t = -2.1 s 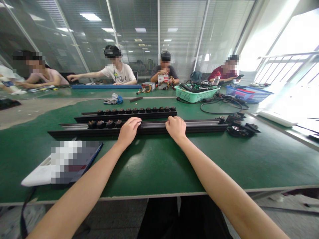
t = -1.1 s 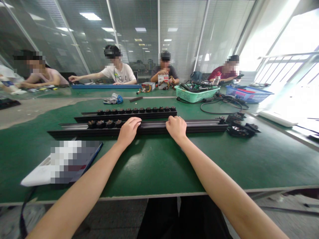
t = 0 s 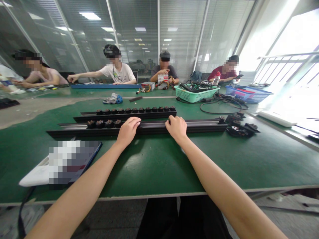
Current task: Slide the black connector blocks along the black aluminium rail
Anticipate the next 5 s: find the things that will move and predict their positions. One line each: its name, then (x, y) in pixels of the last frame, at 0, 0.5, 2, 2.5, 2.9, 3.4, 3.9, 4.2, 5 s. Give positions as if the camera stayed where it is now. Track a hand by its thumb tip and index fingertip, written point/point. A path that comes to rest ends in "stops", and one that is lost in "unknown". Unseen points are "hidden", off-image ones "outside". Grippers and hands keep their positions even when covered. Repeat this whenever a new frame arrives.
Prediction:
black connector block: (172, 120) (173, 119) (175, 120) (176, 120) (176, 120) (177, 120) (178, 120) (179, 120) (180, 120)
right hand: (170, 121)/(170, 122) (171, 121)/(170, 122) (172, 120)/(175, 121) (174, 120)/(176, 119) (174, 120)/(177, 119) (176, 120)/(178, 119) (177, 120)/(179, 119) (178, 120)/(179, 118) (176, 122)/(177, 120)

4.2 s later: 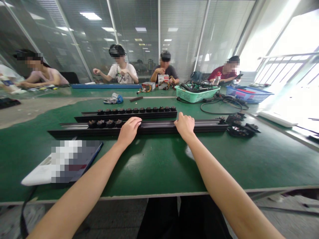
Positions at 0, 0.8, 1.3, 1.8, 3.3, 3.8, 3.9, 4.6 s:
black connector block: (180, 120) (181, 120) (182, 121) (184, 121) (188, 120) stops
right hand: (179, 120)/(180, 119) (176, 122)/(178, 120) (179, 121)/(180, 120) (181, 121)/(181, 120) (185, 120)/(186, 120) (186, 120)/(187, 120) stops

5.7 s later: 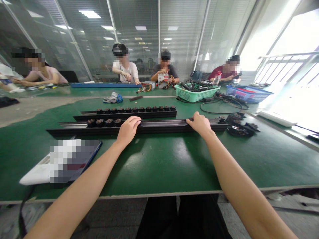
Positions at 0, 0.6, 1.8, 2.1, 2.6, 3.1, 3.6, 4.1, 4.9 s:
black connector block: (192, 119) (194, 119) (196, 119) (196, 119) (197, 119) (198, 119) (200, 118) (201, 119) (203, 119)
right hand: (188, 120)/(194, 118) (190, 120)/(196, 120) (192, 120)/(198, 119) (193, 120)/(199, 119) (193, 120)/(200, 119) (194, 120)/(200, 119) (195, 120)/(202, 120) (196, 120)/(203, 119) (198, 120)/(205, 119)

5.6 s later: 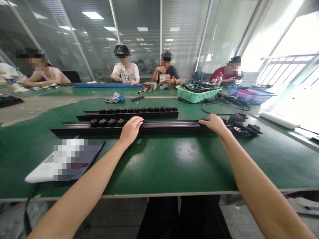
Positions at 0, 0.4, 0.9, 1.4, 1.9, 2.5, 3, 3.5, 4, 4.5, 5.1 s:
black connector block: (206, 120) (207, 120) (208, 120) (210, 120) (211, 120) (212, 120) (213, 120) (213, 120) (214, 119) stops
right hand: (200, 122)/(206, 122) (201, 121)/(208, 121) (202, 121)/(209, 122) (203, 120)/(210, 122) (204, 120)/(210, 123) (205, 120)/(211, 122) (206, 120)/(212, 123) (207, 120)/(212, 123) (208, 120)/(213, 123) (208, 121)/(214, 123) (210, 121)/(216, 122)

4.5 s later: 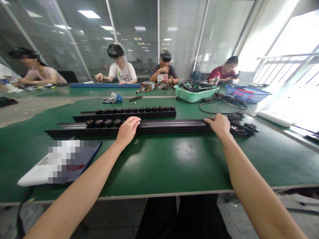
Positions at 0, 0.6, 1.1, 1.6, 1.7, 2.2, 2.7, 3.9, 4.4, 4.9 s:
black connector block: (213, 119) (213, 119) (213, 119) (214, 120) (214, 120) (216, 119) (218, 119) (222, 119) stops
right hand: (206, 120)/(211, 122) (207, 120)/(213, 121) (207, 120)/(213, 121) (209, 121)/(214, 122) (210, 121)/(215, 122) (212, 121)/(220, 120) (212, 122)/(225, 118) (218, 121)/(227, 118) (221, 121)/(230, 118) (223, 121)/(231, 119)

